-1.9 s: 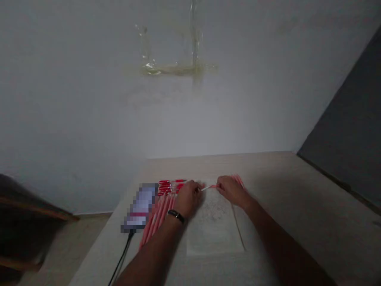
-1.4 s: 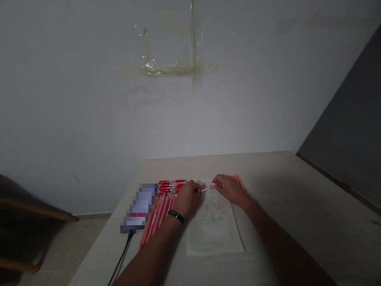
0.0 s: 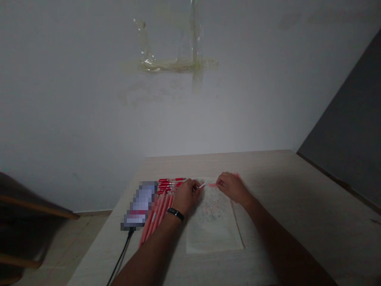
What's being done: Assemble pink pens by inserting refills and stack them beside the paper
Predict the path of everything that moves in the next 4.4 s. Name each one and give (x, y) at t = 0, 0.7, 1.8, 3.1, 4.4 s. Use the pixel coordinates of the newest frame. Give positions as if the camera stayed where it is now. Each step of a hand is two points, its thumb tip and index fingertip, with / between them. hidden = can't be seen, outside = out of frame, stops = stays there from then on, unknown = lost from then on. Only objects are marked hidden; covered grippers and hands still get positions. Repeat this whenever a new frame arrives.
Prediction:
pink pen: (213, 185) (213, 186) (215, 182) (207, 191) (209, 186)
right hand: (219, 185)/(219, 187) (219, 188)/(217, 186) (219, 182)/(218, 182) (209, 192)/(210, 192) (211, 187)/(212, 186)

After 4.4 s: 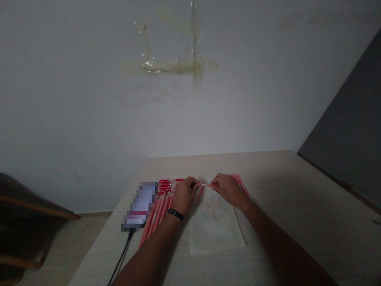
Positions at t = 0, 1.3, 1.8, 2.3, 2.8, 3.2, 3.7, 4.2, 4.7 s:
thin white pen refill: (205, 185) (206, 184) (207, 181) (209, 179) (210, 177) (209, 179) hidden hidden hidden
left hand: (199, 184)/(199, 187) (202, 184)/(201, 185) (200, 195)/(201, 185) (198, 194)/(201, 185) (196, 190)/(199, 185) (194, 191)/(198, 185) (196, 190)/(202, 188) stops
right hand: (211, 188)/(213, 187) (215, 187)/(213, 187) (215, 186)/(214, 186) (215, 187)/(214, 185) (221, 182)/(219, 181) (223, 183)/(219, 182) (218, 185)/(212, 185) (215, 185)/(212, 180) (217, 182)/(217, 184)

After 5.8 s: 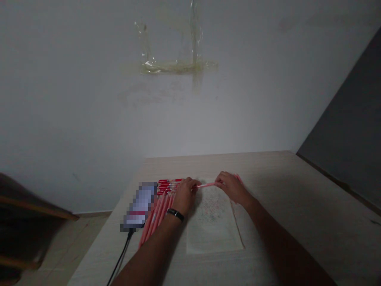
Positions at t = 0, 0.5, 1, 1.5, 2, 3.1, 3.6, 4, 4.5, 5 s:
pink pen: (207, 185) (207, 185) (207, 185) (207, 186) (208, 184) (196, 180) (198, 182) stops
left hand: (196, 188)/(201, 187) (196, 189)/(201, 187) (196, 189)/(201, 187) (196, 189)/(201, 188) (201, 189)/(203, 188) (200, 183)/(199, 181) (203, 186)/(203, 184) stops
right hand: (215, 184)/(217, 186) (215, 185)/(217, 185) (214, 185)/(216, 184) (215, 184)/(218, 186) (215, 183)/(216, 184) (214, 188)/(211, 184) (213, 186)/(213, 185) (212, 188)/(210, 186) (212, 190)/(210, 187) (211, 191)/(210, 189)

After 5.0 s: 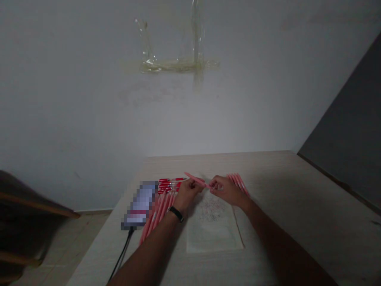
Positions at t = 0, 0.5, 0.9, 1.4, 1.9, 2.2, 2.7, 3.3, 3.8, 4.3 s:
pink pen: (199, 181) (208, 178) (211, 183) (209, 185) (210, 184) (212, 183) (200, 180) stops
left hand: (205, 186)/(205, 184) (200, 181)/(197, 176) (204, 195)/(204, 184) (200, 199)/(204, 183) (199, 199)/(205, 184) (201, 199)/(204, 183) (201, 179)/(203, 179) (193, 175)/(194, 175) stops
right hand: (211, 191)/(210, 188) (220, 175)/(220, 174) (214, 179)/(213, 181) (212, 181)/(212, 184) (212, 181)/(211, 184) (215, 180)/(213, 182) (204, 190)/(209, 187) (208, 189)/(204, 183) (210, 190)/(208, 186) (211, 190)/(209, 186)

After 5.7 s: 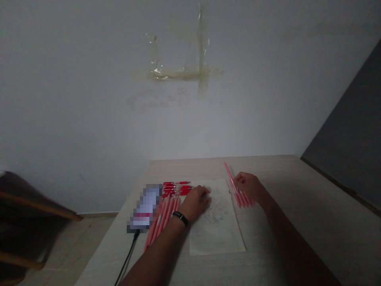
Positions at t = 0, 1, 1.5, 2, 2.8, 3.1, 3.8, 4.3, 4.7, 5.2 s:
pink pen: (232, 180) (251, 192) (251, 192) (251, 192) hidden hidden hidden hidden hidden hidden
pink pen: hidden hidden hidden (175, 218) (175, 218) (176, 215) (209, 190) (212, 182) (213, 183) (211, 192)
left hand: (208, 201)/(210, 195) (208, 199)/(210, 194) (208, 199)/(209, 193) (206, 199)/(208, 192) (181, 200)/(183, 196) (184, 198)/(186, 198) (198, 180)/(196, 183) (202, 185)/(202, 185) (209, 190)/(209, 190) (207, 192)/(209, 193)
right hand: (236, 183)/(236, 184) (258, 192)/(257, 194) (256, 194)/(256, 196) (254, 185)/(256, 189) (222, 197)/(224, 199) (223, 197)/(225, 199) (219, 196)/(220, 200) (223, 179)/(224, 183) (221, 176)/(221, 180) (215, 190)/(217, 196)

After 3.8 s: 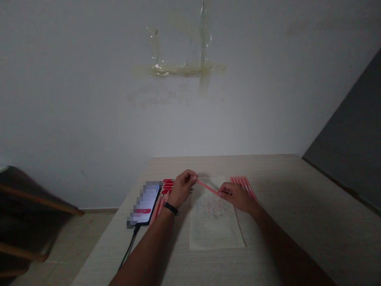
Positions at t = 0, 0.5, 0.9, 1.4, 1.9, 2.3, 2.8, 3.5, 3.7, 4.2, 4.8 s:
pink pen: (208, 188) (212, 179) (213, 180) (211, 189) (211, 187) (211, 188) (211, 187) (213, 187) (213, 187) (214, 187) (214, 192)
left hand: (198, 177)/(196, 180) (202, 182)/(202, 182) (209, 187)/(209, 187) (207, 190)/(208, 190) (207, 188)/(209, 188) (207, 188)/(208, 189) (206, 187)/(208, 188) (206, 188)/(208, 189) (205, 188)/(207, 188) (202, 189)/(208, 188) (202, 192)/(207, 186)
right hand: (218, 194)/(220, 197) (223, 176)/(224, 181) (221, 174)/(220, 178) (215, 188)/(217, 194) (217, 185)/(217, 190) (216, 188)/(216, 186) (217, 186)/(217, 188) (217, 188)/(216, 187) (218, 187)/(218, 187) (220, 188)/(219, 187) (223, 197)/(210, 192)

